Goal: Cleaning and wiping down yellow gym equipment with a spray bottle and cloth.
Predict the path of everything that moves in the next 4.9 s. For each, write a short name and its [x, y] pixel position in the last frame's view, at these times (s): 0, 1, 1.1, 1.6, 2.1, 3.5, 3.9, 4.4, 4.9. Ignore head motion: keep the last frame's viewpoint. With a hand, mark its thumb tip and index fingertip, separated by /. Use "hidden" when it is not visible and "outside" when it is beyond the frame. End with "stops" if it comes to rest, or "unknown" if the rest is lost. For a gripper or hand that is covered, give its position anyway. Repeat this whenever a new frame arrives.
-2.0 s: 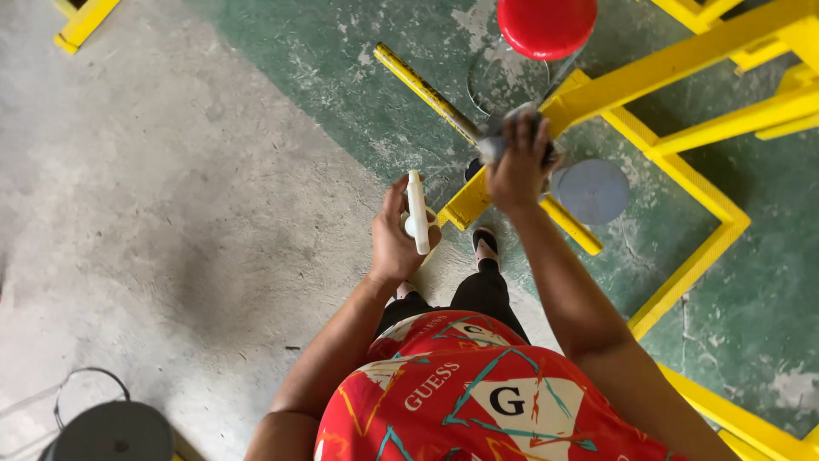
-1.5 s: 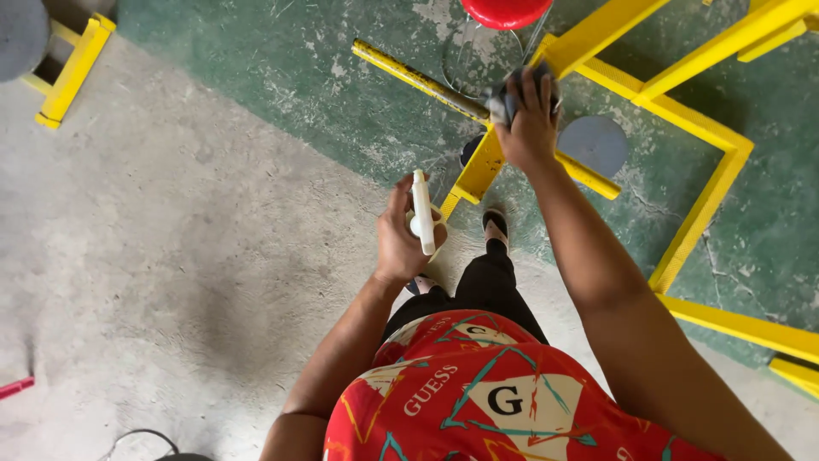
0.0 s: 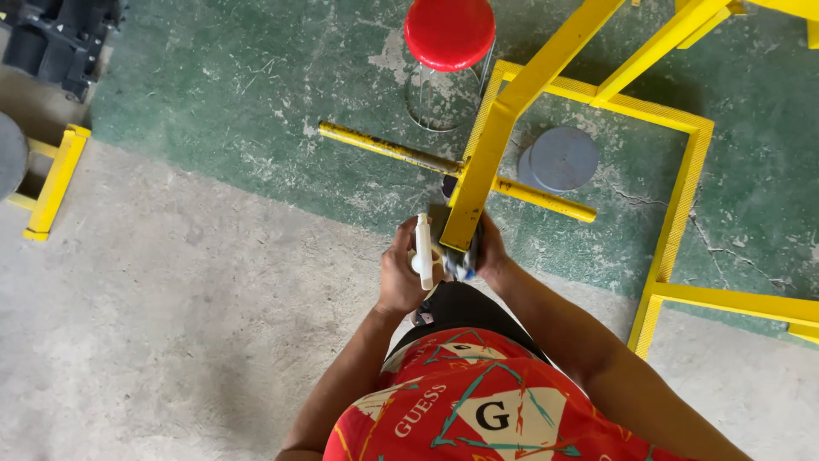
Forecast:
white spray bottle: [424, 257] [433, 194] [435, 191] [417, 190] [385, 188] [429, 214] [440, 210] [433, 210] [425, 211]
grey cleaning cloth: [462, 257] [490, 209] [486, 211] [474, 218] [452, 225] [463, 253] [470, 252] [473, 201] [468, 171]
left hand: [441, 265]/[421, 216] [445, 205]/[432, 156] [446, 200]/[437, 152] [421, 208]/[430, 161] [387, 207]/[406, 160] [431, 232]/[443, 185] [445, 228]/[450, 181] [442, 225]/[434, 177] [436, 218]/[422, 176]
right hand: [486, 206]/[454, 207] [490, 187]/[467, 186] [485, 190]/[466, 192] [451, 220]/[484, 210] [417, 237]/[430, 214] [480, 221]/[460, 215] [482, 237]/[459, 230] [470, 220]/[478, 200] [452, 195]/[455, 159]

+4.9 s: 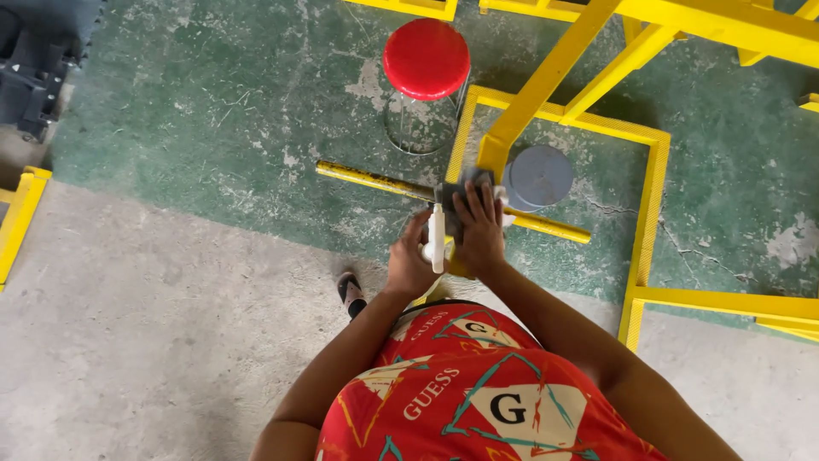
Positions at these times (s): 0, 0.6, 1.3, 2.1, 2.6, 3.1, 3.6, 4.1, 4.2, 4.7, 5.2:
white spray bottle: [436, 245] [370, 223] [317, 210] [291, 204] [289, 150] [307, 116] [332, 119] [331, 131] [329, 132] [333, 133] [363, 142]
grey cleaning cloth: [471, 201] [410, 185] [346, 170] [331, 168] [335, 176] [332, 169] [402, 176] [382, 166] [400, 171] [337, 176] [432, 211]
left hand: [448, 250]/[431, 210] [376, 246]/[368, 199] [319, 232]/[320, 187] [292, 222]/[295, 176] [309, 174]/[293, 126] [313, 139]/[310, 91] [322, 129]/[347, 102] [321, 137]/[354, 120] [317, 139]/[354, 123] [323, 138]/[355, 126] [348, 149]/[386, 137]
right hand: [456, 224]/[458, 190] [385, 189]/[395, 169] [314, 204]/[319, 161] [311, 187]/[310, 159] [319, 169]/[329, 165] [310, 168]/[324, 158] [389, 181]/[398, 176] [337, 159]/[382, 157] [367, 164]/[410, 172] [347, 158]/[349, 153] [441, 203]/[441, 203]

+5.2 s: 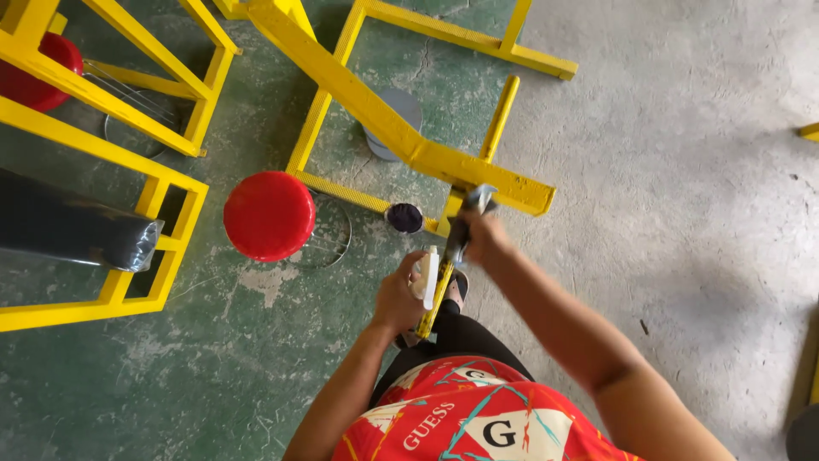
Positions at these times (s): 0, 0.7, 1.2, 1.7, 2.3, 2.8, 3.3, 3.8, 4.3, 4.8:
white spray bottle: [426, 279] [434, 229] [432, 230] [418, 269] [412, 313] [407, 299] [415, 276] [409, 280] [373, 308] [382, 225]
grey cleaning cloth: [468, 220] [458, 233] [460, 219] [450, 268] [438, 312] [444, 268] [454, 214] [458, 256] [434, 283] [457, 196]
left hand: [432, 295]/[423, 255] [445, 243]/[429, 209] [445, 246]/[426, 210] [425, 290]/[417, 250] [414, 331]/[412, 296] [414, 314]/[411, 276] [423, 294]/[418, 251] [415, 302]/[410, 260] [384, 326]/[384, 283] [394, 246]/[395, 192]
right hand: [463, 210]/[461, 211] [437, 239]/[434, 244] [466, 201]/[447, 201] [443, 250]/[425, 255] [414, 310]/[420, 295] [418, 294]/[432, 263] [450, 214]/[463, 195] [437, 262]/[457, 245] [430, 293]/[437, 262] [469, 190]/[480, 160]

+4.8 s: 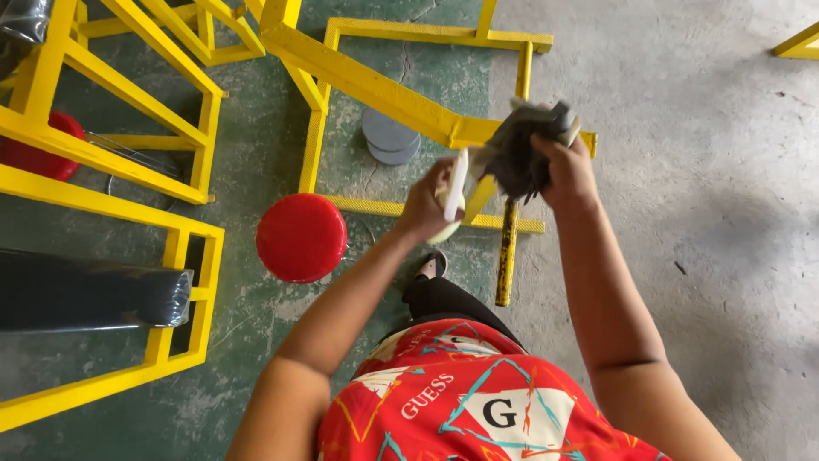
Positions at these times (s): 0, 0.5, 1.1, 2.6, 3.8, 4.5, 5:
white spray bottle: [450, 196] [425, 75] [395, 68] [397, 57] [417, 56] [434, 64] [491, 78]
grey cleaning cloth: [522, 149] [522, 123] [530, 126] [446, 115] [544, 120] [499, 122] [539, 117]
left hand: [465, 214]/[458, 160] [438, 88]/[429, 37] [414, 73]/[395, 23] [411, 65]/[413, 22] [430, 65]/[438, 22] [446, 71]/[457, 32] [501, 89]/[517, 44]
right hand: [534, 138]/[538, 109] [501, 135]/[519, 106] [503, 151]/[521, 113] [438, 140]/[442, 96] [513, 122]/[544, 109] [473, 135]/[497, 110] [518, 122]/[534, 109]

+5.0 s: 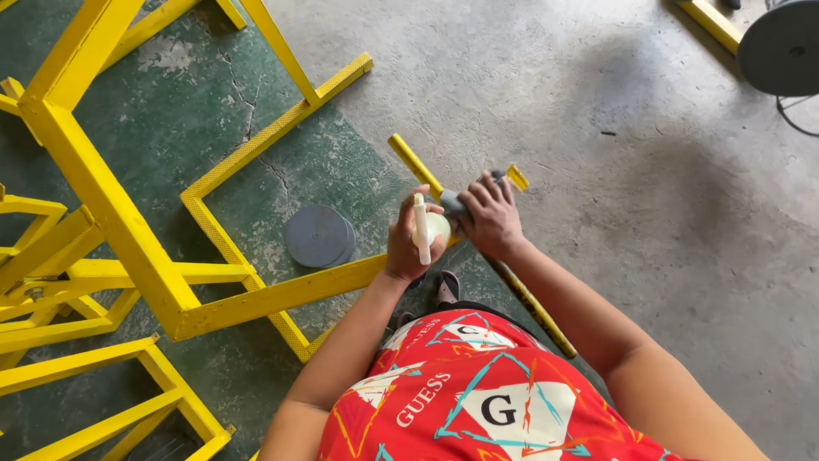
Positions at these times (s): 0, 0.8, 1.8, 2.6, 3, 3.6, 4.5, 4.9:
white spray bottle: [426, 230] [482, 190] [389, 211] [370, 164] [357, 164] [330, 207] [257, 305] [225, 342]
grey cleaning cloth: [471, 197] [523, 186] [411, 169] [391, 139] [388, 143] [444, 222] [390, 259] [292, 289]
left hand: [441, 231]/[421, 188] [496, 196]/[483, 147] [406, 209]/[374, 173] [384, 164]/[348, 134] [372, 158]/[333, 132] [347, 203]/[312, 169] [272, 298]/[233, 268] [240, 328]/[184, 318]
right hand: [458, 214]/[460, 194] [532, 179]/[516, 171] [418, 193]/[425, 148] [407, 162]/[400, 124] [384, 134]/[386, 137] [453, 228]/[422, 216] [408, 271]/[374, 271] [308, 303]/[269, 293]

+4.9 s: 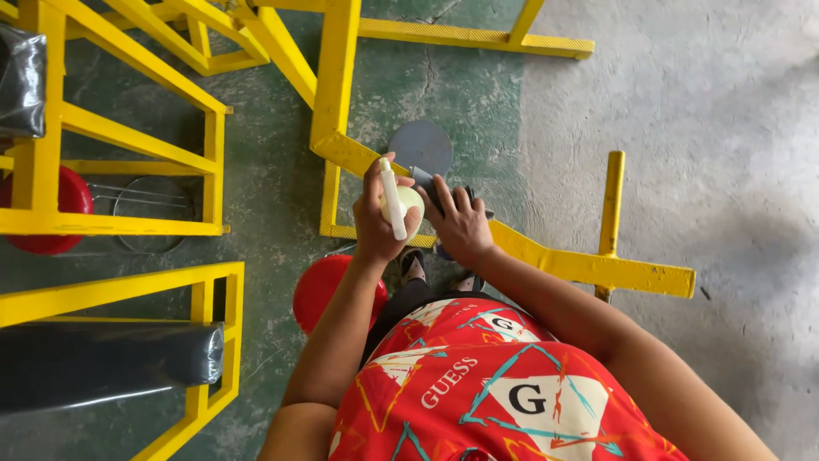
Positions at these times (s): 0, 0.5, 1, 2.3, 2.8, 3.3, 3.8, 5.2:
white spray bottle: [399, 204] [351, 209] [334, 195] [410, 243] [422, 239] [374, 205] [292, 166] [250, 96]
grey cleaning cloth: [442, 199] [405, 185] [396, 185] [508, 237] [429, 198] [490, 225] [322, 124] [315, 88]
left hand: [422, 204]/[386, 154] [368, 208]/[328, 170] [350, 194]/[309, 159] [426, 243]/[395, 206] [436, 241]/[413, 198] [392, 206]/[369, 168] [308, 163]/[276, 130] [271, 96]/[238, 57]
right hand: [440, 220]/[423, 185] [419, 208]/[388, 184] [407, 215]/[387, 177] [527, 269]/[490, 246] [436, 224]/[434, 179] [487, 223]/[491, 223] [327, 154]/[301, 125] [295, 124]/[293, 88]

